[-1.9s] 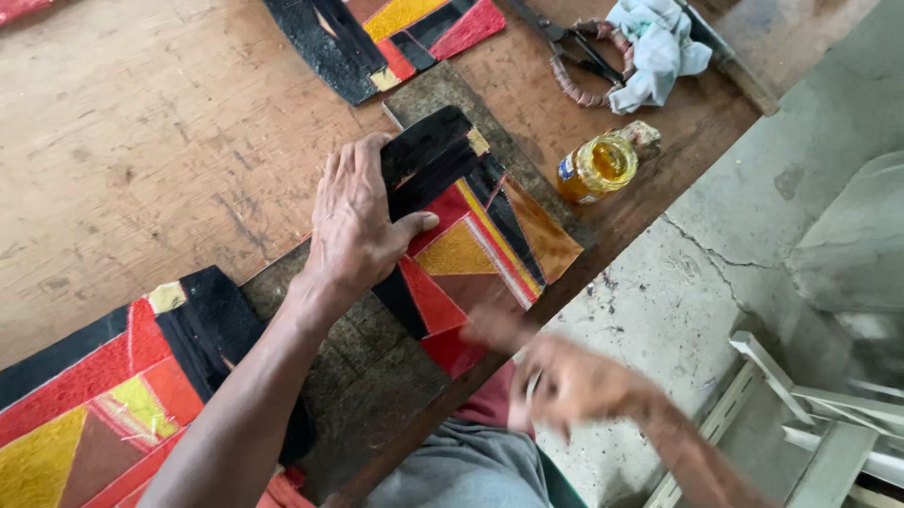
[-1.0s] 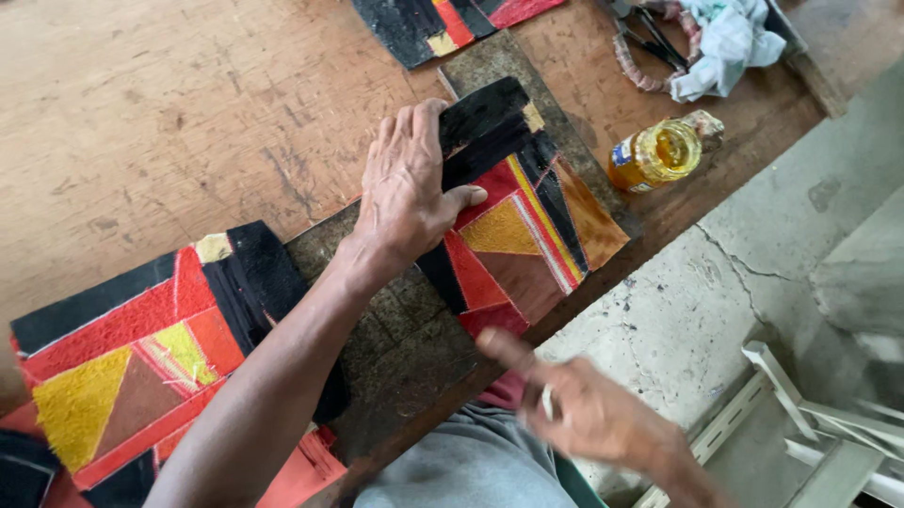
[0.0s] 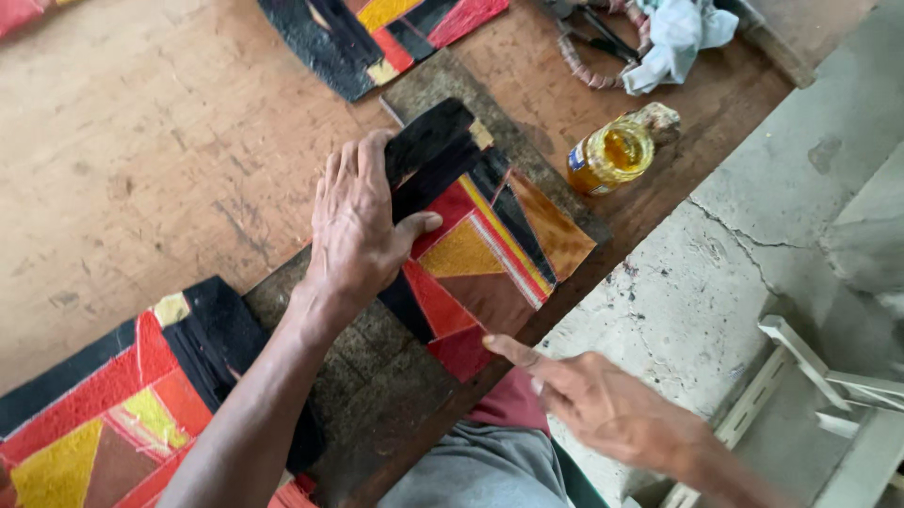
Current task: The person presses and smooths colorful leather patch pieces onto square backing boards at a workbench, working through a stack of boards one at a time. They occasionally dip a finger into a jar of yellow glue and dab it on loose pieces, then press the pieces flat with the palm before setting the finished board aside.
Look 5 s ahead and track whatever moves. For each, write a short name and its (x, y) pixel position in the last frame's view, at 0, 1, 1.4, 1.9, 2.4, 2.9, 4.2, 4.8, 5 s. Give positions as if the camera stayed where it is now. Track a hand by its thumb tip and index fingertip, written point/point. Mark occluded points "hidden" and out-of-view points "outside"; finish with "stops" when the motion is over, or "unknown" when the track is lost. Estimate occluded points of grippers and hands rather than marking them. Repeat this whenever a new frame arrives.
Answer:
patchwork leather panel with yellow triangle and tan corner: (466, 240) (414, 238) (464, 223) (466, 238) stops
left hand: (436, 222)/(391, 132) (326, 228)/(297, 121) (406, 284)/(399, 229) (415, 315)/(401, 250) (414, 318)/(401, 246) (415, 314)/(398, 245) (437, 302)/(403, 253) (445, 231)/(397, 159) (445, 232)/(400, 159)
right hand: (555, 381)/(498, 327) (626, 211)/(605, 164) (631, 202)/(625, 160) (703, 362)/(723, 237) (575, 353)/(566, 269) (525, 415)/(482, 347) (606, 334)/(605, 301) (632, 205)/(607, 166) (618, 203)/(601, 168)

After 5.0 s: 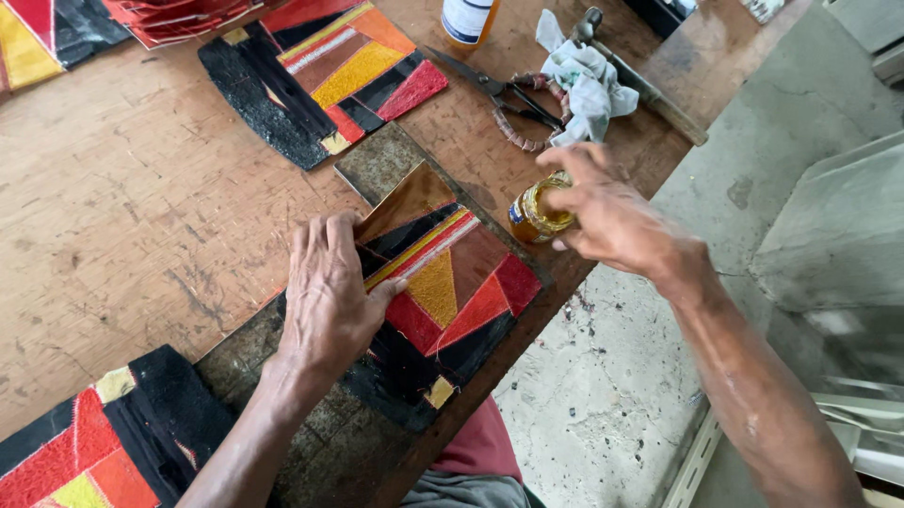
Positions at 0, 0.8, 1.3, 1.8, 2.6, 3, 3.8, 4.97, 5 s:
right hand: (557, 251)/(539, 221) (533, 402)/(502, 312) (492, 445)/(456, 348) (501, 435)/(461, 392) (483, 434)/(448, 370) (520, 418)/(473, 351) (544, 350)/(522, 292) (630, 226)/(638, 189) (642, 228)/(654, 199)

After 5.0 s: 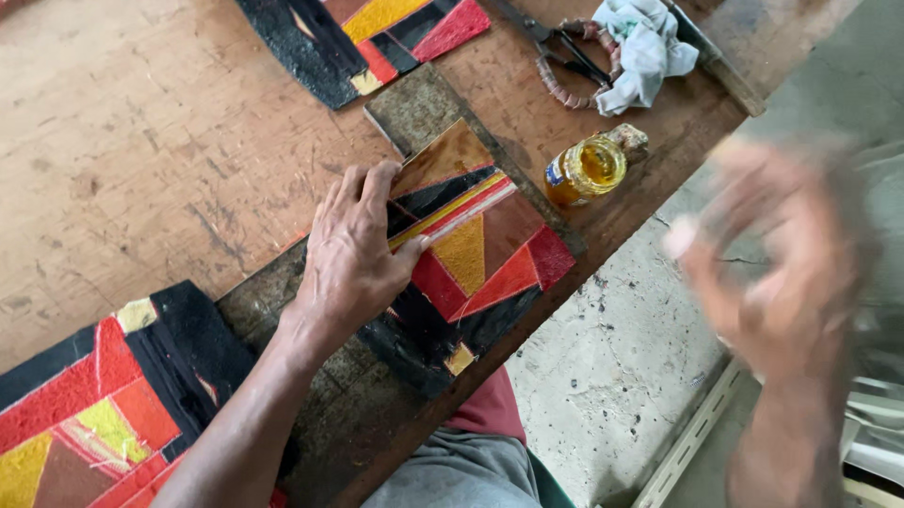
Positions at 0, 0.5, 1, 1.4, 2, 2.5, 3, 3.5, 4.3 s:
patchwork leather panel with yellow triangle and tan corner: (451, 253) (451, 253) (436, 254) (195, 136) (178, 127) (170, 96) (149, 85) stops
red and black patchwork leather panel with lemon patch: (96, 437) (96, 437) (96, 437) (96, 437) (96, 437) (96, 437) (96, 437) (96, 437) (387, 290)
left hand: (421, 241)/(393, 164) (422, 241)/(396, 164) (373, 287)/(343, 217) (11, 103)/(19, 50) (252, 181)/(169, 90) (222, 151)/(175, 37) (219, 122)/(176, 68) (141, 309)/(122, 274) (327, 272)/(334, 210)
right hand: (701, 196)/(722, 162) (543, 404)/(501, 335) (491, 394)/(497, 312) (543, 314)/(561, 255) (486, 296)/(490, 231) (451, 287)/(452, 220) (419, 306)/(416, 225) (373, 349)/(366, 247) (502, 290)/(580, 193)

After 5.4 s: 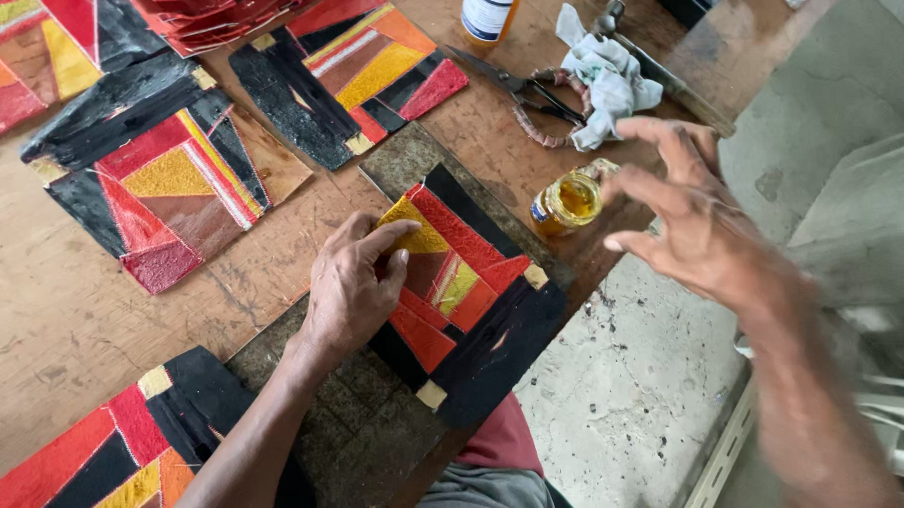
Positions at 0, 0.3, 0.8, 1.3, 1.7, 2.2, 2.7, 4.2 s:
left hand: (404, 255)/(410, 225) (426, 277)/(411, 222) (414, 273)/(401, 217) (414, 272)/(401, 215) (408, 268)/(396, 213) (408, 261)/(399, 212) (467, 289)/(455, 229) (468, 292)/(456, 230)
right hand: (604, 249)/(607, 212) (690, 323)/(703, 262) (569, 382)/(555, 303) (531, 433)/(515, 354) (511, 454)/(504, 377) (537, 424)/(523, 354) (550, 415)/(503, 374) (570, 252)/(576, 219)

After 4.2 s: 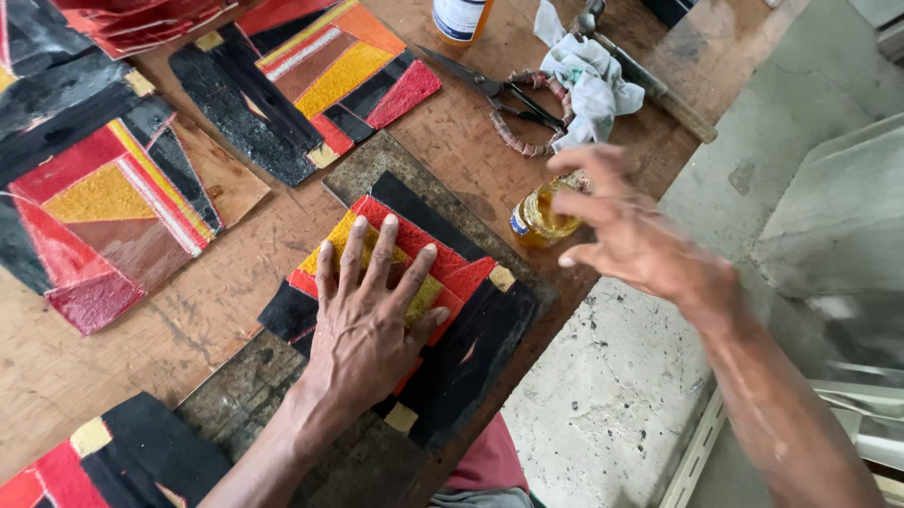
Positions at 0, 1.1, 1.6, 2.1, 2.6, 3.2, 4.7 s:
small glass jar of yellow glue: (545, 216) (545, 216) (545, 216) (545, 216) (545, 216) (545, 216) (555, 239)
left hand: (444, 312)/(430, 247) (405, 294)/(356, 215) (410, 294)/(357, 215) (413, 289)/(368, 215) (410, 292)/(376, 220) (406, 299)/(379, 229) (526, 304)/(511, 194)
right hand: (551, 266)/(556, 233) (530, 399)/(508, 309) (490, 491)/(445, 402) (493, 481)/(457, 391) (532, 416)/(496, 360) (592, 271)/(571, 217) (582, 267)/(579, 220)

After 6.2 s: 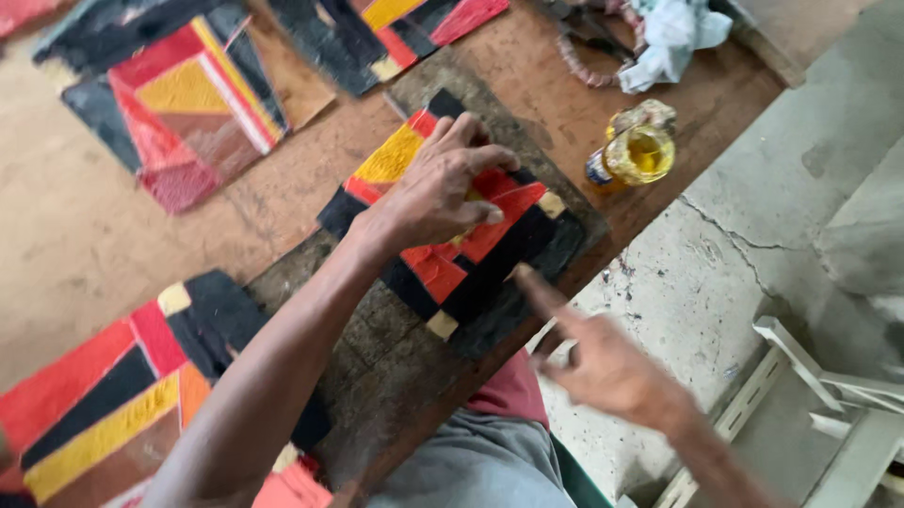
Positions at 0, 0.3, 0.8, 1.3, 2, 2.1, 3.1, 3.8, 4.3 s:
red and black patchwork leather panel with lemon patch: (455, 223) (455, 223) (455, 223) (455, 223) (444, 241) (442, 246) (451, 242) stops
left hand: (496, 224)/(513, 167) (495, 222)/(512, 165) (496, 224)/(513, 164) (489, 231)/(522, 165) (455, 163)/(438, 158) (448, 174)/(428, 167) (446, 209)/(425, 151) (443, 211)/(419, 152) (446, 203)/(424, 148)
right hand: (534, 384)/(500, 297) (538, 395)/(520, 324) (563, 348)/(546, 294) (621, 297)/(559, 234) (650, 206)/(614, 165) (648, 201)/(613, 152) (836, 203)/outside (573, 358)/(556, 282) (517, 396)/(507, 350)

